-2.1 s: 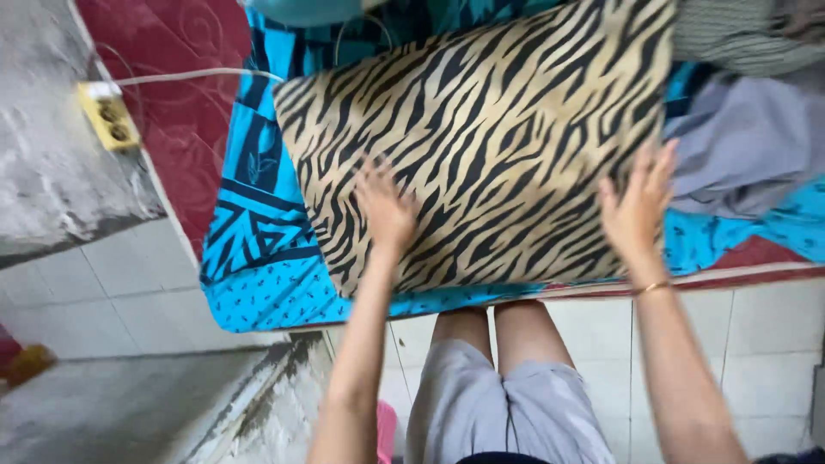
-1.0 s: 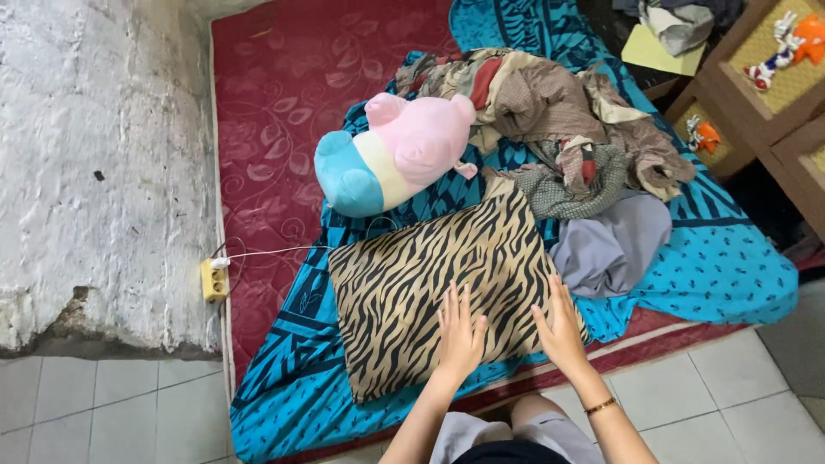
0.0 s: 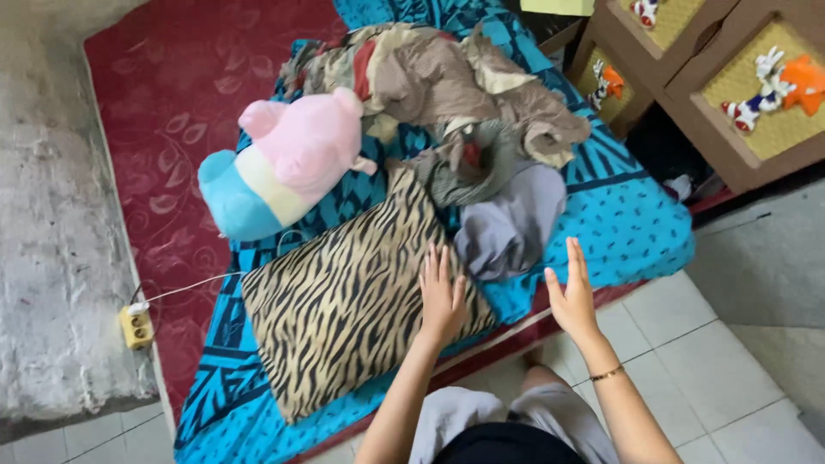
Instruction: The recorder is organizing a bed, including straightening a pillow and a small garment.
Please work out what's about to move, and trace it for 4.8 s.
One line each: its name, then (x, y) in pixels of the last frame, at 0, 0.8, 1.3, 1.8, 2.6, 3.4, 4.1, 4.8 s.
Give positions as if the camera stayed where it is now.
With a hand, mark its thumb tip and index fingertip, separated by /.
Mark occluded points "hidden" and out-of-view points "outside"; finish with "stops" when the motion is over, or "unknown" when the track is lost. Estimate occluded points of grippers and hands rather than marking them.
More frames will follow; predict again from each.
grey-lavender garment: (511, 224) (511, 224) (511, 224) (503, 210) (508, 226) (512, 228) (522, 241) (382, 264)
left hand: (463, 274)/(446, 245) (526, 242)/(509, 223) (475, 208)/(455, 196) (484, 224)/(481, 220) (505, 271)/(507, 261) (469, 233)/(467, 235) (470, 257)/(463, 258) (275, 302)/(268, 299)
right hand: (548, 267)/(570, 236) (576, 212)/(583, 191) (542, 191)/(556, 168) (541, 193)/(542, 176) (568, 234)/(567, 221) (550, 207)/(554, 194) (581, 215)/(583, 200) (434, 197)/(429, 178)

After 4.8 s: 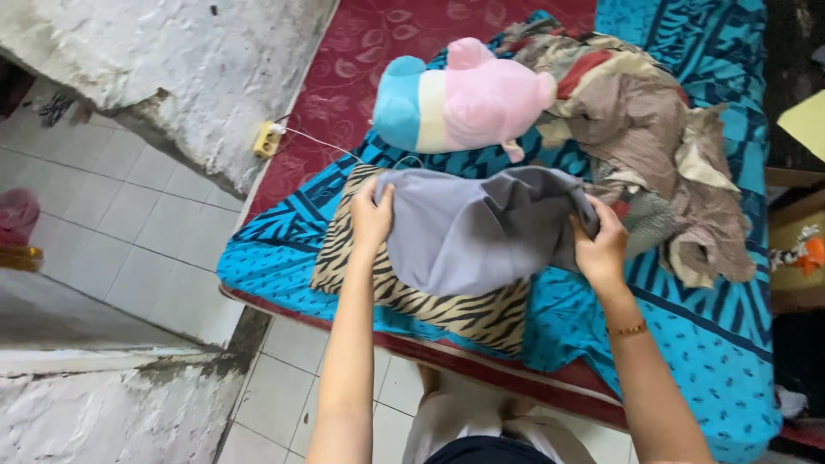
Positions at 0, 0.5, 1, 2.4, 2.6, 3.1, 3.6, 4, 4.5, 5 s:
grey-lavender garment: (480, 229) (431, 237) (446, 241) (438, 227) (442, 240) (435, 228) (432, 221) (447, 241) (446, 243) (461, 252)
left hand: (391, 184)/(387, 179) (368, 244)/(347, 225) (383, 289)/(374, 274) (409, 258)/(398, 249) (428, 303)/(404, 299) (405, 250)/(403, 251) (399, 230)/(393, 220) (384, 263)/(368, 256) (396, 246)/(396, 249) (437, 318)/(432, 319)
right hand: (573, 215)/(585, 196) (492, 255)/(497, 234) (472, 289)/(482, 268) (440, 263)/(453, 243) (436, 278)/(447, 259) (454, 250)/(454, 247) (486, 239)/(489, 239) (493, 268)/(495, 251) (471, 262)/(502, 269) (504, 238)/(517, 219)

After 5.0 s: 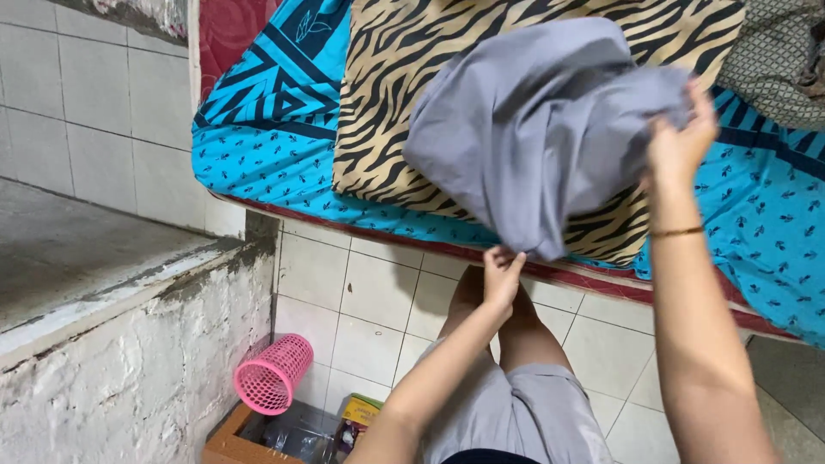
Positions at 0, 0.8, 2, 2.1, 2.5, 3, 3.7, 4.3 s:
grey-lavender garment: (539, 129) (573, 127) (624, 157) (625, 160) (631, 156) (682, 117) (562, 126) (585, 96)
left hand: (520, 253)/(508, 249) (480, 191)/(477, 178) (531, 138)/(563, 86) (541, 139)/(576, 84) (553, 84)/(584, 61) outside (428, 200)/(442, 181) (523, 126)/(539, 108)
right hand: (655, 120)/(692, 78) (594, 198)/(650, 173) (700, 233)/(702, 235) (668, 241)/(704, 237) (699, 250)/(716, 240) outside (662, 243)/(649, 230) (597, 162)/(599, 145)

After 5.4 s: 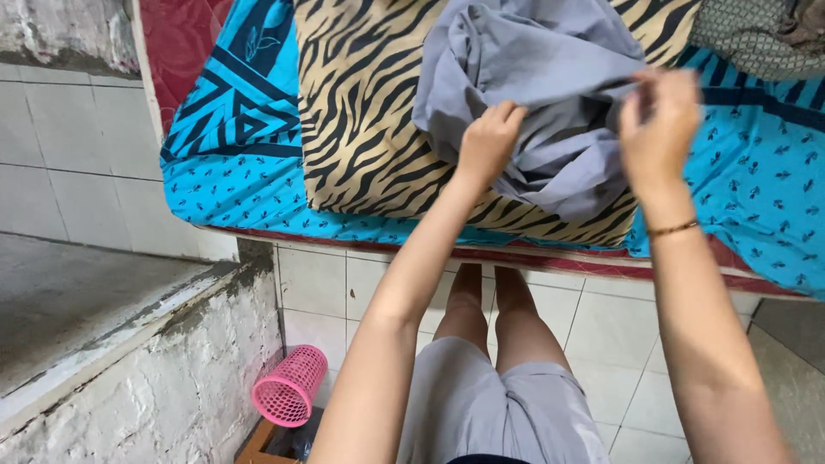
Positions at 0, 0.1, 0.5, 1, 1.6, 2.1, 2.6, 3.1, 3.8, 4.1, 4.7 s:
grey-lavender garment: (535, 97) (542, 97) (540, 102) (551, 103) (553, 140) (542, 229) (648, 283) (618, 336) (574, 298) (569, 290) (681, 202)
left hand: (514, 126)/(522, 112) (506, 134)/(515, 126) (500, 147)/(501, 147) (511, 137)/(525, 111) (512, 206)/(529, 192) (514, 264)/(533, 251) (532, 273)/(550, 241) (599, 292)/(590, 282) (627, 281)/(601, 260) (610, 329)/(607, 300) (524, 289)/(527, 293)
right hand: (638, 100)/(638, 88) (583, 128)/(581, 118) (552, 174)/(572, 153) (591, 175)/(598, 172) (556, 189)/(565, 165) (562, 239)/(555, 226) (658, 288)/(640, 270) (731, 306)/(703, 293) (606, 281)/(617, 276) (636, 248)/(643, 250) outside

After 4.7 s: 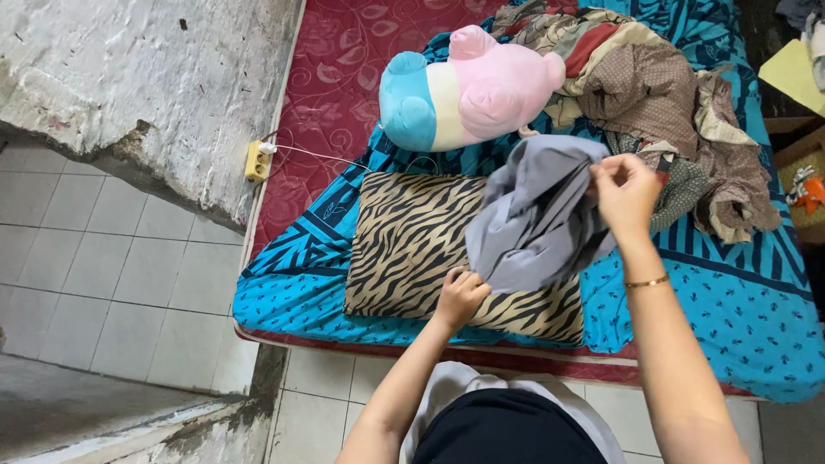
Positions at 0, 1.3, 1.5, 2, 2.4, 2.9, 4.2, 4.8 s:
grey-lavender garment: (539, 217) (489, 257) (492, 226) (472, 234) (490, 247) (493, 237) (533, 254) (523, 257)
left hand: (483, 290)/(485, 292) (493, 218)/(490, 216) (479, 196)/(477, 194) (484, 198)/(480, 195) (493, 206)/(488, 203) (506, 238)/(493, 213) (528, 239)/(525, 219) (507, 214)/(503, 211)
right hand: (595, 166)/(598, 170) (502, 271)/(506, 261) (505, 290)/(504, 284) (515, 246)/(510, 237) (497, 248)/(501, 234) (513, 224)/(516, 222) (548, 192)/(547, 194) (548, 204)/(552, 197)

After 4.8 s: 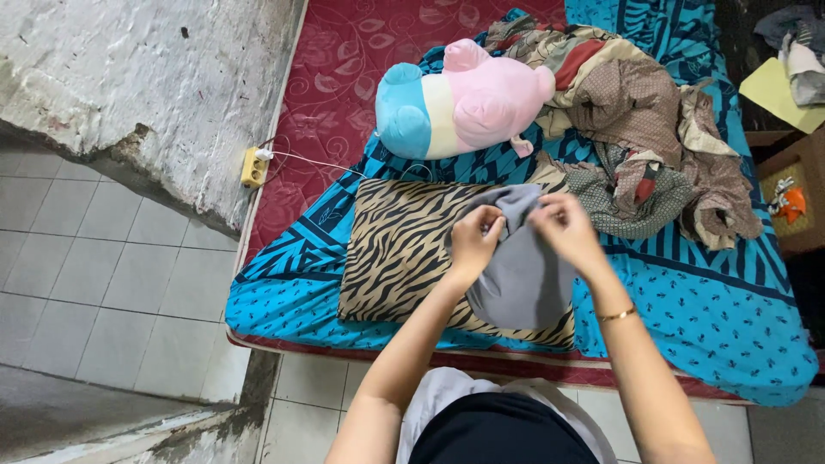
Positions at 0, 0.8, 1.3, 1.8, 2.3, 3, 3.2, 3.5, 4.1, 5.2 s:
grey-lavender garment: (518, 260) (510, 270) (515, 263) (513, 251) (524, 242) (517, 247) (517, 247) (515, 251) (517, 253) (531, 252)
left hand: (503, 218)/(499, 215) (494, 197)/(493, 194) (500, 215)/(499, 207) (507, 167)/(509, 162) (508, 179)/(507, 171) (520, 184)/(516, 175) (511, 174)/(507, 174) (518, 166)/(512, 161) (519, 215)/(524, 213) (518, 211)/(519, 211)
right hand: (543, 209)/(546, 203) (512, 229)/(520, 211) (532, 206)/(541, 202) (547, 195)/(556, 190) (561, 159)/(572, 153) (551, 152)/(545, 143) (565, 151)/(562, 144) (554, 173)/(547, 128) (560, 164)/(552, 158) (557, 180)/(549, 169)

